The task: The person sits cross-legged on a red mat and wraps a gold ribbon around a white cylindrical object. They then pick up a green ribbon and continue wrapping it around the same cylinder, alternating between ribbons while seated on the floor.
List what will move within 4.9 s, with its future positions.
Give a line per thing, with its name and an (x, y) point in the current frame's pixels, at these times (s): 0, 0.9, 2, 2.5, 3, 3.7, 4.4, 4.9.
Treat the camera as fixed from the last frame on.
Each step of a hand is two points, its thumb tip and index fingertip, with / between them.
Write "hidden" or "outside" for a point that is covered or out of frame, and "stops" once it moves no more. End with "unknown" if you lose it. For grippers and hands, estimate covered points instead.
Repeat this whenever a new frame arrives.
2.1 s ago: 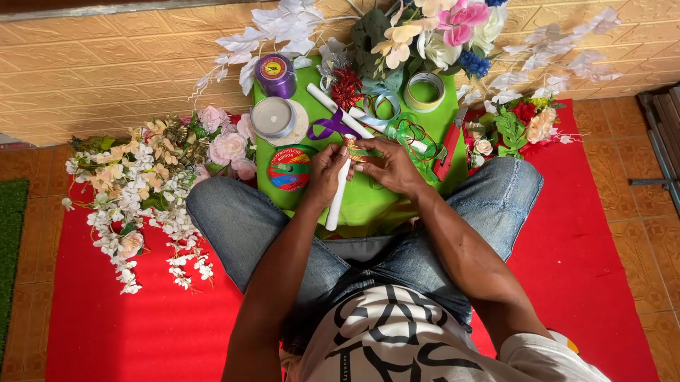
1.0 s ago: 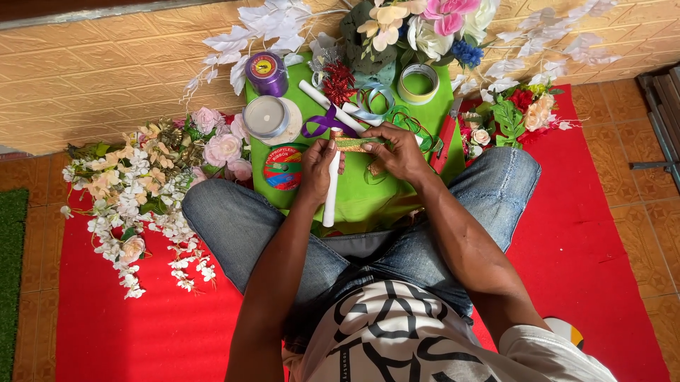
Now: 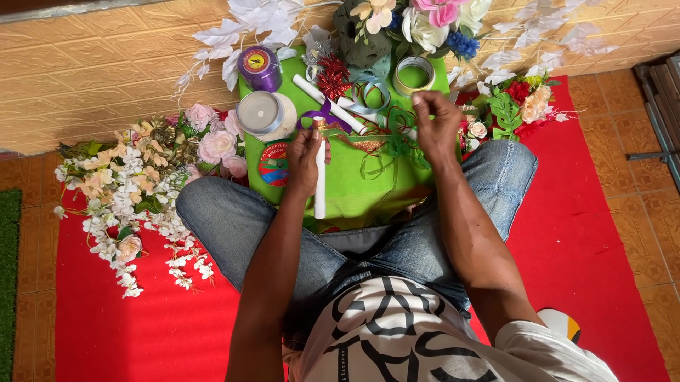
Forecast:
white cylindrical stick: (320, 170) (333, 177) stops
green ribbon with gold edges: (370, 138) (349, 141) (344, 136) (348, 144) (350, 145) (346, 145) stops
left hand: (318, 133)/(323, 138) (336, 142)/(340, 149) (322, 135)/(328, 142) (337, 141)/(340, 149) (339, 143)/(342, 150) (337, 142)/(340, 149) (337, 142)/(340, 149) (332, 140)/(337, 147)
right hand: (415, 96)/(411, 96) (352, 144)/(352, 139) (357, 140)/(361, 147) (353, 142)/(354, 140) (347, 151)/(351, 141) (348, 149)/(351, 147) (348, 148)/(350, 151) (356, 144)/(358, 144)

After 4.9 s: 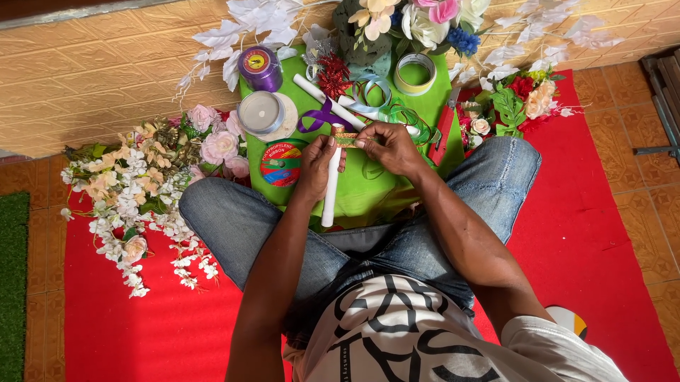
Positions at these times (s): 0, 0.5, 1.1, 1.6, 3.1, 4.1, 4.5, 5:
green ribbon with gold edges: (348, 139) (348, 136) (346, 136) (348, 135) (353, 142) (353, 145) (353, 131) (364, 128)
left hand: (333, 139)/(339, 146) (330, 135)/(335, 144) (331, 138)/(333, 146) (338, 139)/(340, 144) (343, 142)/(346, 147) (343, 143)/(347, 149) (324, 135)/(330, 141) (319, 133)/(323, 142)
right hand: (357, 142)/(359, 143) (357, 139)/(358, 137) (355, 139)/(356, 136) (357, 140)/(359, 137) (349, 146)/(351, 142) (357, 143)/(356, 139) (372, 127)/(372, 117) (414, 95)/(416, 91)

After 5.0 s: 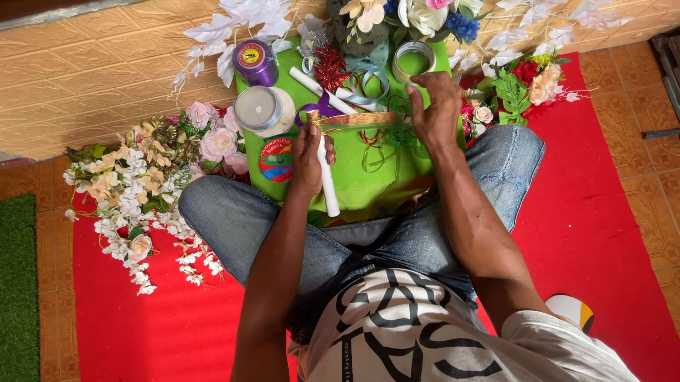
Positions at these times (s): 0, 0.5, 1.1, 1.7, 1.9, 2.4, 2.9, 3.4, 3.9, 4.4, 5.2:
white cylindrical stick: (324, 164) (332, 170) (333, 170) (333, 170) (333, 170) (338, 174) stops
green ribbon with gold edges: (361, 121) (350, 129) (347, 131) (347, 130) (347, 130) (350, 135) stops
left hand: (315, 128)/(320, 137) (333, 134)/(337, 140) (333, 135)/(338, 141) (333, 135)/(338, 142) (333, 135)/(338, 142) (340, 138)/(345, 144) (345, 139)/(348, 145) (341, 138)/(345, 145) (343, 138)/(346, 145) (339, 136)/(343, 145) (330, 136)/(338, 144)
right hand: (411, 86)/(414, 81) (361, 124)/(358, 123) (356, 128)/(355, 129) (354, 130)/(353, 129) (355, 130)/(353, 129) (356, 128)/(354, 126) (348, 142)/(346, 131) (352, 139)/(355, 144) (352, 141)/(356, 143) stops

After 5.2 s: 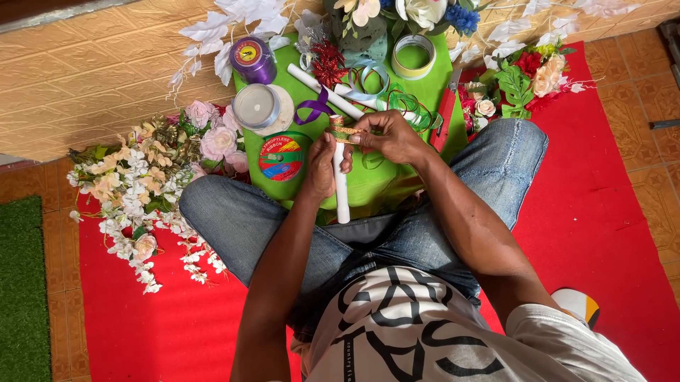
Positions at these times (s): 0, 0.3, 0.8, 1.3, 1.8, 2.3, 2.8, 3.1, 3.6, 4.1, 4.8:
white cylindrical stick: (340, 170) (340, 169) (340, 170) (341, 170) (343, 174) (348, 164) (346, 167) (345, 168) (332, 163) (315, 155) (338, 168)
green ribbon with gold edges: (348, 135) (347, 135) (347, 136) (348, 136) (351, 141) (353, 131) (350, 131) (349, 132) (347, 135) (349, 115) (350, 136)
left hand: (329, 133)/(337, 141) (330, 133)/(334, 139) (331, 133)/(339, 131) (334, 135)/(342, 141) (338, 140)/(343, 149) (348, 140)/(352, 141) (341, 137)/(355, 145) (339, 137)/(353, 146) (323, 131)/(338, 143) (299, 123)/(315, 135) (344, 137)/(348, 156)
right hand: (349, 142)/(351, 141) (350, 145)/(353, 143) (348, 143)/(350, 141) (347, 142)/(346, 132) (347, 151)/(340, 141) (355, 140)/(353, 133) (345, 147)/(346, 137) (339, 149)/(341, 138) (354, 139)/(354, 131) (389, 103)/(386, 99) (350, 142)/(348, 130)

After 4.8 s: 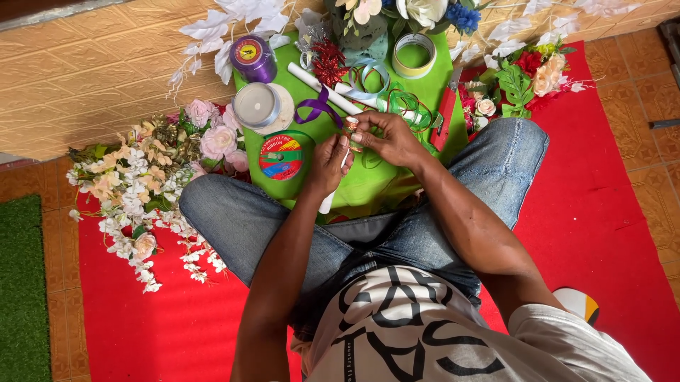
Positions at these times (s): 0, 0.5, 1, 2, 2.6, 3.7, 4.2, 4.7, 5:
white cylindrical stick: (339, 167) (332, 163) (332, 163) (287, 119) (302, 135) (308, 150) stops
green ribbon with gold edges: (352, 135) (346, 133) (344, 132) (353, 89) (379, 100) (388, 109) (392, 99) (359, 78) (342, 101)
left hand: (345, 136)/(349, 155) (327, 128)/(336, 146) (325, 126)/(335, 146) (271, 82)/(291, 97) (291, 99)/(304, 113) (302, 115)/(310, 132) (299, 114)/(309, 130) stops
right hand: (351, 140)/(349, 129) (352, 140)/(355, 141) (353, 135)/(351, 127) (391, 103)/(384, 87) (405, 67)/(399, 52) (421, 83)/(419, 90) unknown

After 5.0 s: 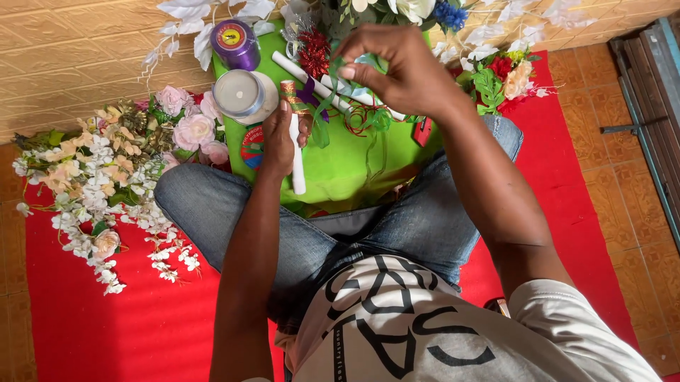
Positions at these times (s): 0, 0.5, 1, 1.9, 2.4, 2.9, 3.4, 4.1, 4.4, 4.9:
white cylindrical stick: (294, 138) (295, 138) (295, 140) (295, 139) (295, 139) (294, 139) (299, 139) (318, 151) stops
green ribbon with gold edges: (336, 90) (346, 95) (348, 97) (426, 94) (386, 86) (368, 99) (353, 120) (355, 94) stops
left hand: (285, 102)/(297, 120) (288, 103)/(300, 122) (285, 103)/(302, 125) (288, 104)/(299, 121) (287, 103)/(302, 122) (287, 103)/(300, 121) (293, 105)/(301, 125) (320, 116)/(330, 138) (322, 119)/(331, 139) (321, 121)/(325, 137)
right hand: (338, 70)/(343, 72) (363, 97)/(361, 83) (369, 106)/(367, 107) outside/(478, 8) unknown

